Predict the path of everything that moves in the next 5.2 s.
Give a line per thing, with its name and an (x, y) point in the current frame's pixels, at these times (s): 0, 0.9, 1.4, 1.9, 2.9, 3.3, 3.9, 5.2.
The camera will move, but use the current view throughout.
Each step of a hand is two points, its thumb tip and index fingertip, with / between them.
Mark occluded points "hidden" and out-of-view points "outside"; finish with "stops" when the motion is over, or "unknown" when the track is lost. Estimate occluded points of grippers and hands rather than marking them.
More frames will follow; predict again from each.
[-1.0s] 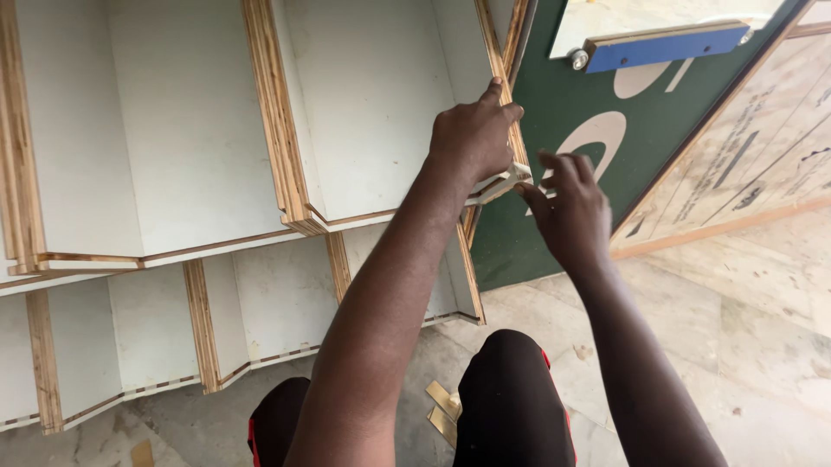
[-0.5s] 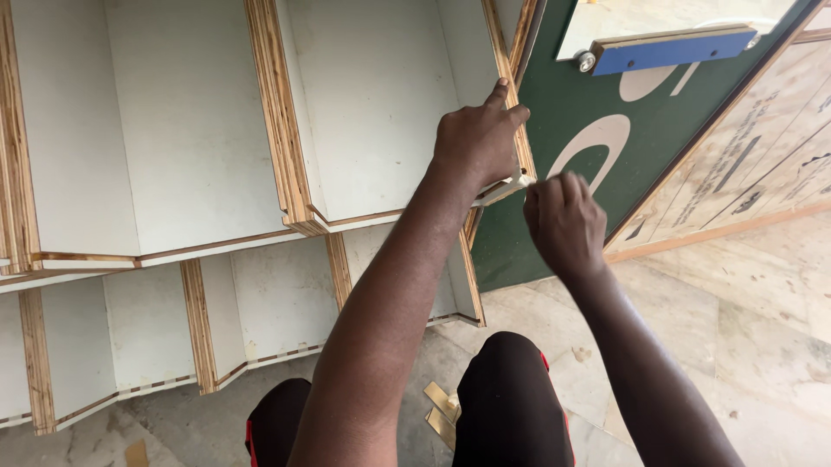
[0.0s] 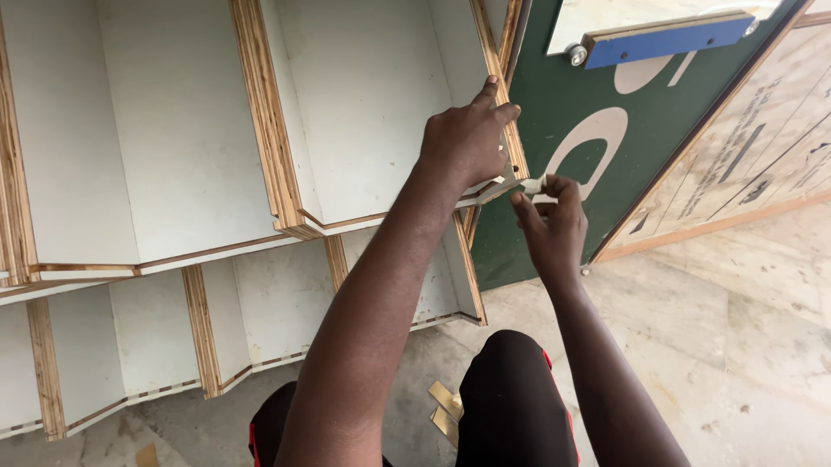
crumpled ball of masking tape: hidden hidden (512, 193) (477, 296) (432, 241) (404, 190) (369, 185) hidden
strip of masking tape: (532, 187) (552, 203) (530, 226) hidden hidden hidden hidden hidden
left hand: (495, 157)/(511, 106) (488, 161)/(514, 111) (540, 191)/(535, 182) (461, 289)/(464, 250) (458, 260)/(429, 210) (420, 200)/(394, 159) (386, 196)/(361, 158) unknown
right hand: (526, 190)/(544, 190) (550, 228)/(554, 231) (549, 207)/(537, 218) (495, 305)/(500, 255) (486, 280)/(488, 253) (442, 361)/(441, 356) (462, 361)/(449, 357) (441, 330)/(426, 326)

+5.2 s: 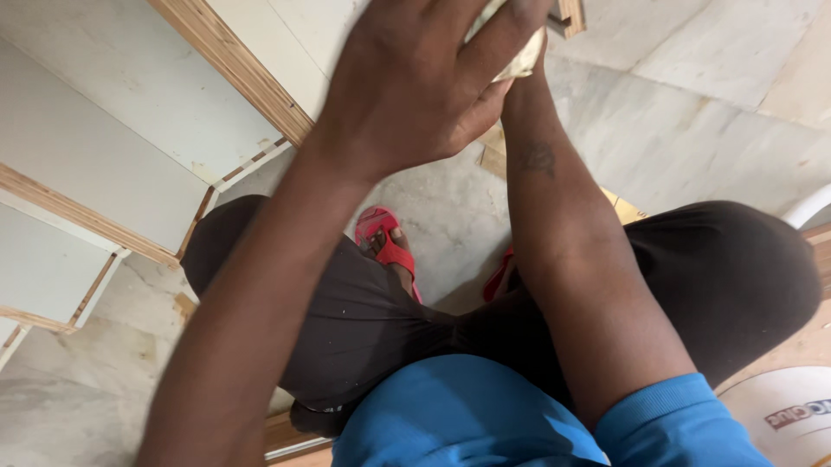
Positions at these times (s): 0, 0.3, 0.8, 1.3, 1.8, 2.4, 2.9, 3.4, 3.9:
crumpled ball of masking tape: hidden (481, 66) (481, 59) (481, 61) (482, 56) (482, 55) (479, 22) (483, 59) (485, 32)
right hand: outside outside (511, 3)/outside (509, 9)/outside (523, 11)/outside (501, 13)/outside (521, 29)/(514, 19) (504, 69)/(488, 63) (517, 57)/(527, 38)

